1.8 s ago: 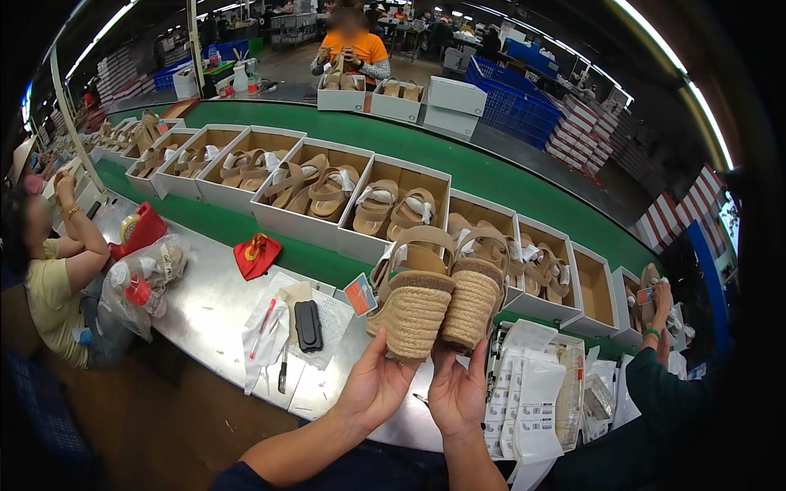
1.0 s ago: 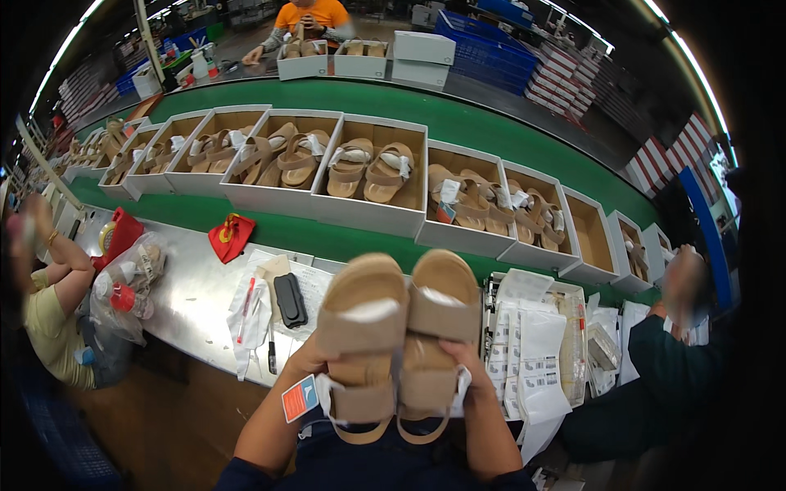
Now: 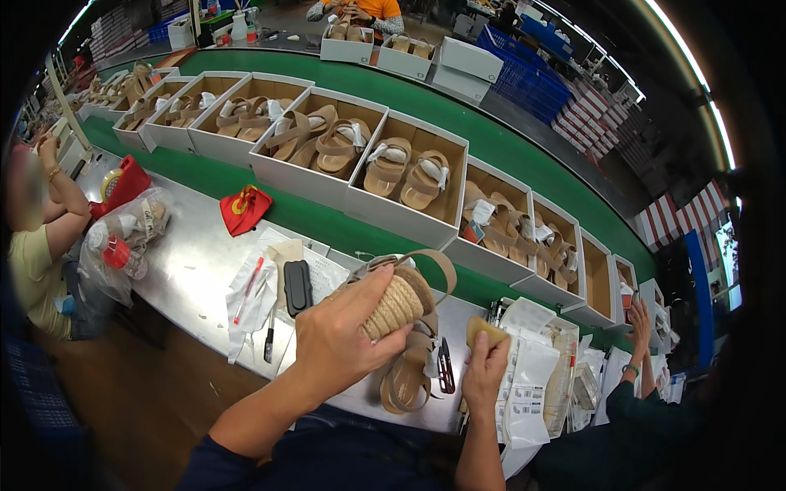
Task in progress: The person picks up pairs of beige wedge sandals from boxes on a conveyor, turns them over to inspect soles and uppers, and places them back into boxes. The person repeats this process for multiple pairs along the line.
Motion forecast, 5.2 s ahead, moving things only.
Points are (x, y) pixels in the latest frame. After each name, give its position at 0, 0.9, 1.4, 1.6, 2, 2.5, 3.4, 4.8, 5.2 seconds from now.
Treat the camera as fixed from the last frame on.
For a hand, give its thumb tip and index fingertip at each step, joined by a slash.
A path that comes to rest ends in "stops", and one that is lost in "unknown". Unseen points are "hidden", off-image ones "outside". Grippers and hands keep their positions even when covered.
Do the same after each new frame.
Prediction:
beige wedge sandal, left foot with tag: (391, 298) (387, 332) (356, 331) (399, 335) (608, 256) (595, 287) stops
beige wedge sandal, right foot: (409, 366) (409, 366) (405, 329) (443, 323) (630, 265) (605, 295) stops
beige wedge sandal, left foot with tag: (545, 250) (545, 250) (545, 250) (545, 250) (545, 250) (547, 240) (387, 309) (343, 309) (333, 340)
beige wedge sandal, right foot: (566, 261) (566, 261) (566, 261) (566, 261) (566, 261) (564, 249) (437, 307) (392, 322) (404, 351)
tan rubber cleaning block: (486, 334) (498, 327) (492, 360) stops
left hand: (403, 325)/(387, 266) (388, 366)/(382, 320) (351, 402)/(332, 378) (339, 387)/(330, 366) (359, 363)/(356, 352) (358, 364)/(356, 351) (359, 336)/(357, 302) (332, 330)/(329, 314) (300, 344)/(338, 335)
right hand: (474, 336)/(482, 334) (486, 322)/(493, 310) (373, 358)/(387, 359) (441, 350)/(449, 352) (633, 285)/(635, 287) (552, 256)/(557, 266) (411, 322)/(419, 337) (395, 347)/(389, 344) (421, 382)/(391, 356)

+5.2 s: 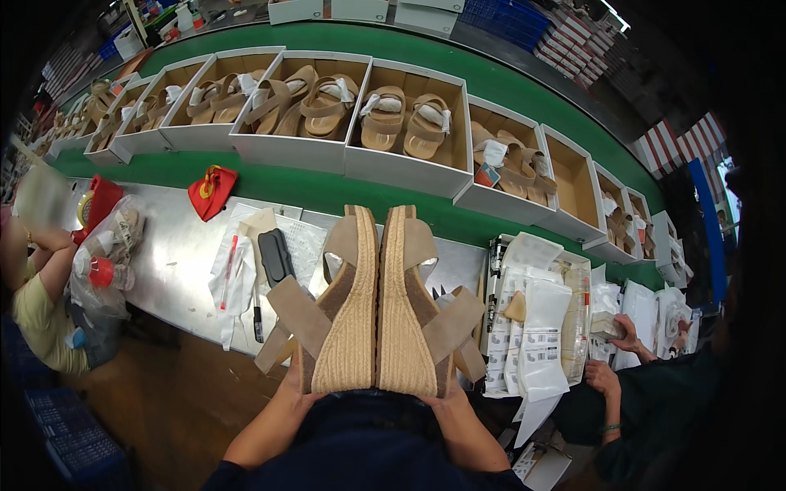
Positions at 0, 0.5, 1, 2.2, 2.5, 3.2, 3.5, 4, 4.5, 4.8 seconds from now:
beige wedge sandal, left foot with tag: (338, 313) (333, 317) (332, 312) (313, 244) (347, 250) (335, 352) (336, 362) (298, 358) (305, 359) (305, 326)
beige wedge sandal, right foot: (420, 313) (418, 318) (424, 311) (475, 259) (429, 243) (408, 351) (409, 359) (414, 367) (413, 364) (408, 330)
left hand: (303, 324)/(345, 305) (307, 340)/(341, 301) (305, 357)/(323, 312) (302, 276)/(302, 245) (324, 286)/(354, 260) (325, 354)/(337, 332) (328, 365)/(339, 344) (287, 348)/(344, 371) (299, 341)/(304, 310) (303, 352)/(279, 295)
right hand: (444, 344)/(408, 319) (443, 347)/(410, 322) (460, 356)/(425, 325) (486, 302)/(484, 276) (444, 295)/(414, 272) (408, 368)/(388, 366) (413, 376)/(392, 363) (416, 359)/(380, 390) (430, 370)/(415, 335) (420, 357)/(439, 307)

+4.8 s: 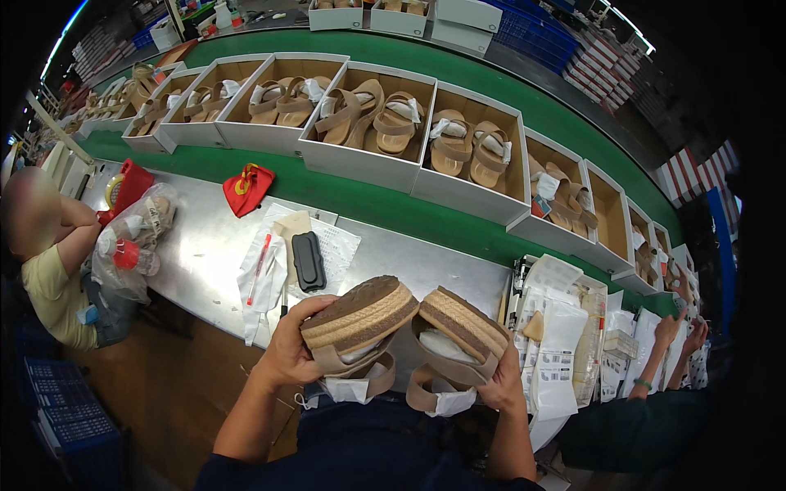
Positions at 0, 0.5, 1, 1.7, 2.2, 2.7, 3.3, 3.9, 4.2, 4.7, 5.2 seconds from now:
beige wedge sandal, left foot with tag: (356, 334) (363, 340) (347, 272) (407, 238) (397, 257) (360, 280) (367, 257) (366, 243) (369, 237) (369, 230) (352, 256)
beige wedge sandal, right foot: (457, 344) (456, 346) (490, 295) (495, 235) (458, 259) (440, 253) (455, 263) (462, 261) (460, 257) (466, 249) (483, 266)
left hand: (346, 359)/(330, 300) (356, 373)/(351, 302) (367, 324)/(288, 270) (350, 267)/(378, 248) (360, 279)/(388, 263) (374, 328)/(327, 291) (315, 313)/(352, 293) (338, 300)/(355, 273) (346, 298)/(355, 265) (342, 302)/(353, 261) (312, 247)/(376, 239)
right hand: (460, 371)/(480, 325) (484, 370)/(480, 317) (485, 334)/(527, 299) (511, 289)/(481, 262) (458, 285)/(433, 270) (427, 300)/(476, 276) (479, 327)/(443, 306) (461, 335)/(447, 303) (456, 334)/(445, 301) (467, 341)/(465, 293) (504, 286)/(447, 263)

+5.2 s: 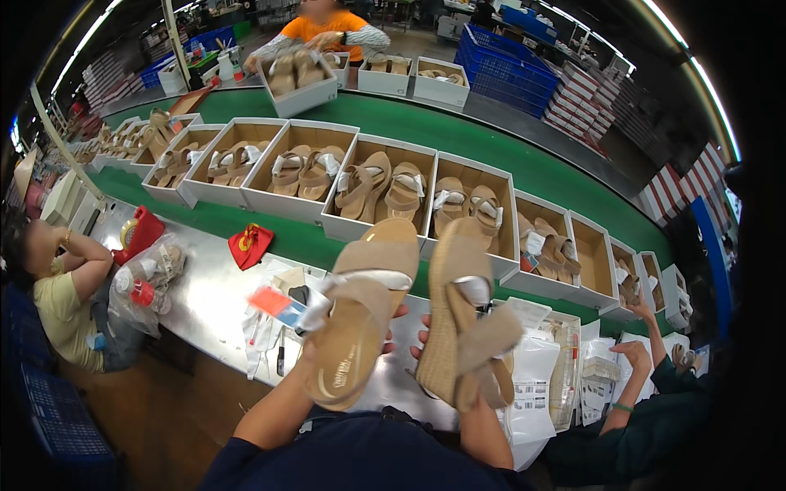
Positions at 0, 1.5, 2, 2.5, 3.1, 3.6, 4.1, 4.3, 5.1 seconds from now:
beige wedge sandal, left foot with tag: (359, 313) (317, 371) (322, 355) (347, 349) (456, 318) (495, 321) (608, 244) (605, 256) hidden
beige wedge sandal, right foot: (464, 317) (377, 351) (378, 345) (386, 335) (412, 311) (552, 338) (630, 253) (623, 263) hidden
beige wedge sandal, left foot with tag: (536, 247) (536, 247) (536, 247) (536, 247) (536, 247) (536, 247) (536, 247) (536, 247) (558, 213)
beige wedge sandal, right foot: (561, 254) (561, 254) (561, 254) (561, 254) (561, 254) (561, 254) (561, 254) (561, 254) (598, 217)
left hand: (327, 307)/(377, 298) (322, 343)/(371, 329) (326, 345)/(343, 340) (339, 424)/(336, 422) (369, 426)/(378, 421) (367, 379)/(373, 374) (381, 361)/(378, 356) (385, 359)/(382, 356) (384, 359)/(383, 351)
right hand: (484, 331)/(436, 315) (414, 332)/(423, 295) (372, 379)/(382, 382) (377, 368)/(384, 370) (467, 355)/(462, 346) (506, 349)/(497, 338) (626, 266)/(627, 270) (626, 254)/(627, 259) (578, 254)/(584, 260)

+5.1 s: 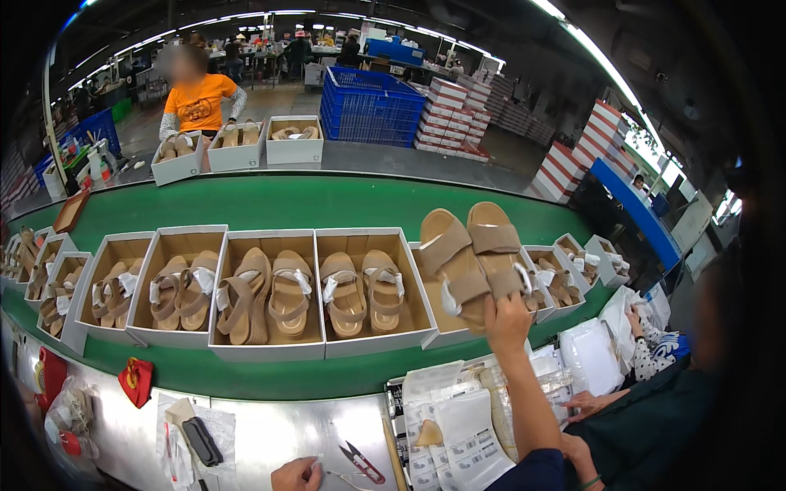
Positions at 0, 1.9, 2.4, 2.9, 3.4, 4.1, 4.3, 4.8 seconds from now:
beige wedge sandal, left foot with tag: (452, 264) (212, 471) (252, 445) (274, 476) (268, 487) (247, 479) (245, 471) (239, 480)
beige wedge sandal, right foot: (500, 255) (246, 476) (298, 446) (341, 469) (337, 481) (343, 468) (322, 469) (309, 475)
right hand: (487, 299)/(495, 302) (443, 413)/(512, 332) (304, 473)/(311, 463) outside outside outside (355, 483)/(345, 457) (349, 477)/(348, 448)

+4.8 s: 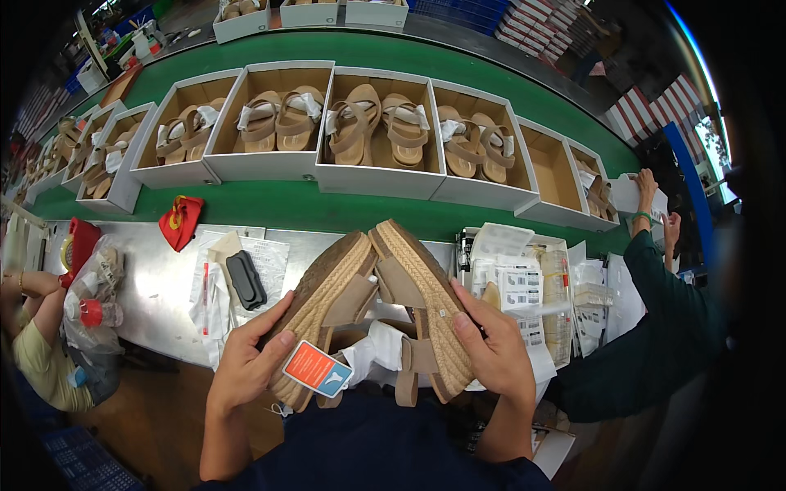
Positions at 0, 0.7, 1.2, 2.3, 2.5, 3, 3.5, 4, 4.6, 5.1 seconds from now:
beige wedge sandal, left foot with tag: (322, 319) (315, 322) (310, 330) (326, 241) (339, 206) (317, 212) (282, 285) (285, 325) (348, 392) (343, 382)
beige wedge sandal, right foot: (420, 309) (408, 315) (405, 324) (543, 159) (570, 171) (571, 142) (417, 247) (362, 269) (304, 262) (304, 262)
open white shoebox: (551, 176) (551, 176) (551, 176) (543, 162) (564, 170) (550, 156) (422, 262) (340, 286) (292, 284) (292, 284)
left hand: (289, 333)/(290, 297) (273, 336)/(280, 302) (276, 343)/(280, 308) (298, 268)/(287, 241) (318, 244)/(296, 216) (294, 259)/(269, 214) (236, 311)/(227, 256) (252, 339)/(241, 289) (315, 397)/(325, 349) (310, 402)/(315, 348)
right hand: (459, 318)/(458, 285) (450, 321)/(446, 291) (438, 322)/(437, 297) (552, 190)/(561, 208) (568, 195)/(559, 198) (602, 224)/(598, 228) (513, 306)/(505, 290) (423, 338)/(431, 342) (367, 356)/(357, 307) (360, 355)/(350, 303)

